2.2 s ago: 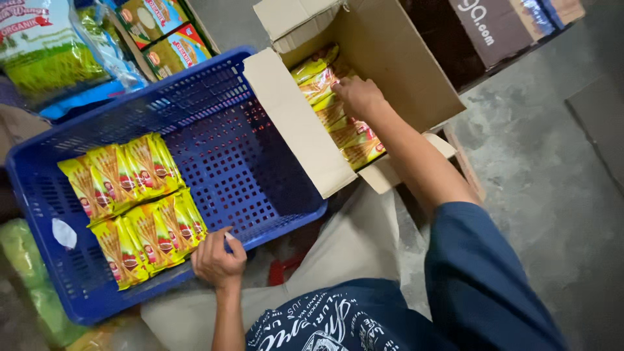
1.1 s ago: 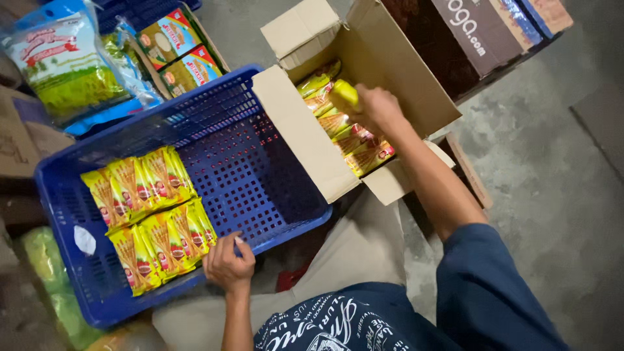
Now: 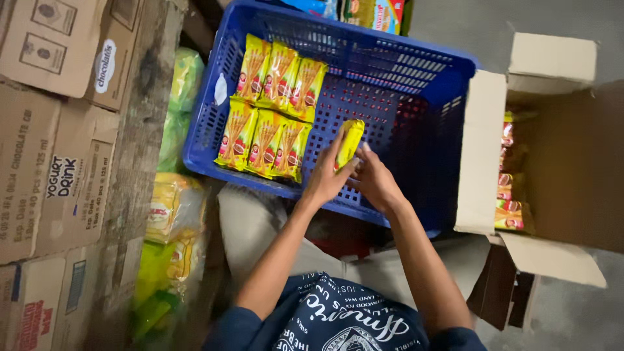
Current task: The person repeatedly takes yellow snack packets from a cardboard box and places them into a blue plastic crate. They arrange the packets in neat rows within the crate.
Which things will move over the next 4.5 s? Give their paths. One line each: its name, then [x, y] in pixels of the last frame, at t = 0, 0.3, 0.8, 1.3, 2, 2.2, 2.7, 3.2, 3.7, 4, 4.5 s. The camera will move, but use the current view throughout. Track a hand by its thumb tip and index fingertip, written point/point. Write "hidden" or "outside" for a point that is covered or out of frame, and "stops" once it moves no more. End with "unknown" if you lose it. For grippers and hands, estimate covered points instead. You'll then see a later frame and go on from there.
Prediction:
yellow snack packet: [348, 143] [322, 110] [307, 77] [308, 79] [307, 80] [306, 78] [299, 84] stops
yellow snack packet: hidden hidden hidden hidden hidden hidden hidden hidden [476, 161] [476, 160] [508, 157]
left hand: [354, 159]/[340, 127] [326, 122]/[318, 94] [312, 94]/[302, 61] [315, 98]/[308, 60] [313, 93]/[301, 61] [314, 92]/[299, 59] [357, 136]/[349, 105] [370, 202]/[366, 183] [370, 194]/[369, 177] stops
right hand: [363, 143]/[345, 146] [356, 173]/[354, 163] [346, 195]/[349, 187] [348, 194]/[349, 188] [349, 196]/[350, 189] [346, 193]/[350, 186] [388, 214]/[383, 199] [564, 176]/[567, 166] [482, 189]/[483, 176] [488, 186]/[479, 173] [502, 167]/[523, 172]

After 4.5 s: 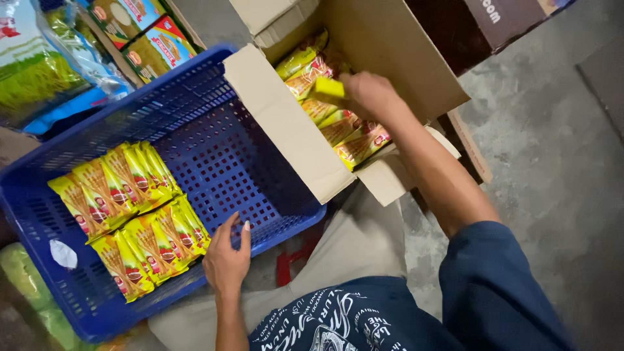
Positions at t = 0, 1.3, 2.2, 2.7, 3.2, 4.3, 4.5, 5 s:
yellow snack packet: [330, 92] [196, 211] [143, 243] [137, 249] [139, 248] [141, 244] [145, 240] [133, 248]
left hand: [246, 227]/[237, 214] [192, 223]/[165, 203] [168, 243]/[120, 230] [139, 232]/[107, 240] [143, 229]/[95, 242] [172, 250]/[106, 242] [170, 256]/[112, 237] [157, 240]/[101, 243]
right hand: [332, 104]/[351, 92] [207, 208]/[205, 207] [217, 218]/[219, 213] [217, 221]/[218, 216] [212, 224]/[214, 220] [155, 220]/[186, 212] [167, 216]/[194, 214] [152, 226]/[183, 223]

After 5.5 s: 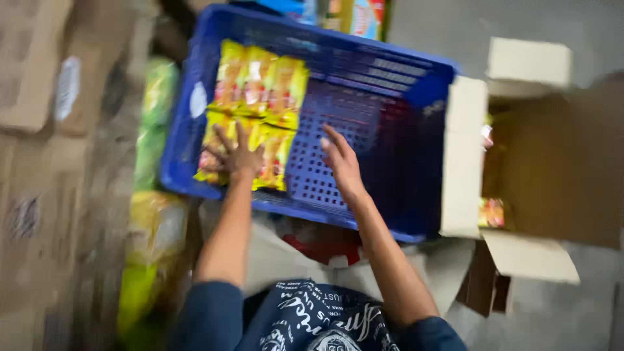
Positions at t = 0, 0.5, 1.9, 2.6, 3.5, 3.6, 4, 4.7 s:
yellow snack packet: hidden hidden [484, 171] [485, 143] [335, 153] [328, 149] [275, 145] [277, 151]
left hand: [260, 145]/[237, 124] [347, 187]/[336, 168] [347, 180]/[343, 170] [340, 177]/[336, 168] [342, 173]/[334, 136] [331, 163]/[324, 133] [285, 159]/[275, 127] [283, 168]/[277, 129]
right hand: [323, 142]/[325, 126] [544, 183]/[531, 169] [490, 191]/[503, 181] [488, 162]/[506, 146] [345, 157]/[333, 154] [345, 158]/[331, 155] [330, 169]/[323, 165] [302, 147]/[305, 154]

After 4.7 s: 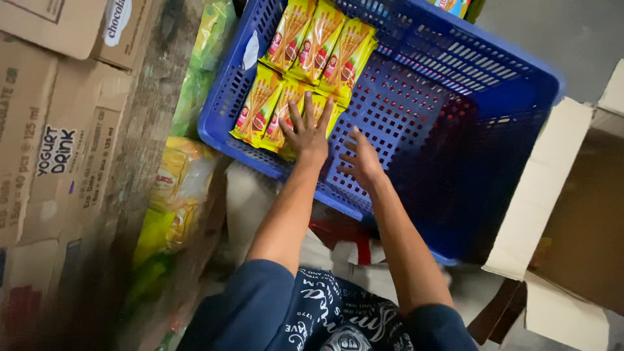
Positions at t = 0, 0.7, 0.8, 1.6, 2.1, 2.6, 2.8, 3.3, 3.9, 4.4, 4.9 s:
yellow snack packet: hidden hidden hidden hidden hidden hidden [541, 227] [541, 227] [535, 224] [608, 236] [611, 239]
left hand: [321, 142]/[328, 99] [315, 151]/[311, 95] [317, 151]/[311, 98] [324, 114]/[305, 84] [330, 118]/[327, 83] [422, 212]/[416, 183] [426, 204]/[419, 187] [423, 201]/[422, 186] [421, 199]/[421, 183] [423, 203]/[421, 189] [408, 198]/[418, 185]
right hand: [352, 129]/[350, 136] [330, 101]/[308, 123] [333, 104]/[310, 124] [356, 109]/[339, 122] [409, 183]/[407, 165] [593, 252]/[598, 242] [587, 241]/[577, 214] [495, 250]/[507, 226] [500, 240]/[502, 230] [556, 237]/[570, 227] [557, 206]/[564, 219]

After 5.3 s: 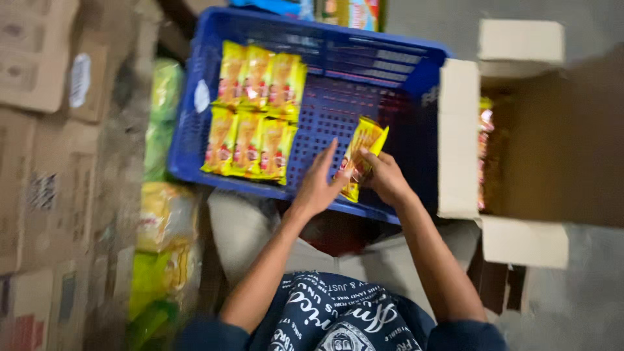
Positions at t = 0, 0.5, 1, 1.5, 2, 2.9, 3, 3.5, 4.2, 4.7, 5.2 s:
yellow snack packet: [362, 158] [320, 140] [225, 65] [232, 56] [230, 57] [231, 69] stops
left hand: [349, 171]/[336, 137] [323, 158]/[318, 127] [235, 88]/[229, 57] [257, 68]/[229, 45] [263, 73]/[237, 45] [272, 93]/[252, 62] [311, 117]/[293, 108] [360, 189]/[358, 174] [356, 181]/[358, 173] stops
right hand: [357, 147]/[356, 156] [334, 138]/[318, 143] [309, 177]/[310, 169] [305, 179]/[307, 171] [304, 181]/[307, 173] [318, 190]/[315, 176] [352, 194]/[346, 180] [523, 158]/[520, 134] [471, 194]/[464, 184] [473, 189]/[462, 187] [469, 200]/[454, 187]

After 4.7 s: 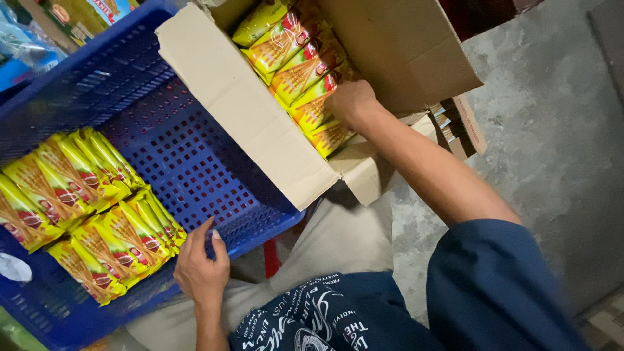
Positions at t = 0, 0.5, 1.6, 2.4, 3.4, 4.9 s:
yellow snack packet: [316, 105] [316, 105] [314, 106] [341, 78] [250, 113] [38, 212]
left hand: [214, 235]/[209, 218] [212, 234]/[210, 220] [212, 235]/[210, 218] [215, 234]/[210, 219] [215, 242]/[208, 228] [79, 210]/[10, 206]
right hand: [344, 112]/[336, 114] [350, 124]/[331, 117] [332, 121]/[323, 122] [325, 71]/[336, 65] [236, 110]/[227, 90] [159, 246]/[160, 232]

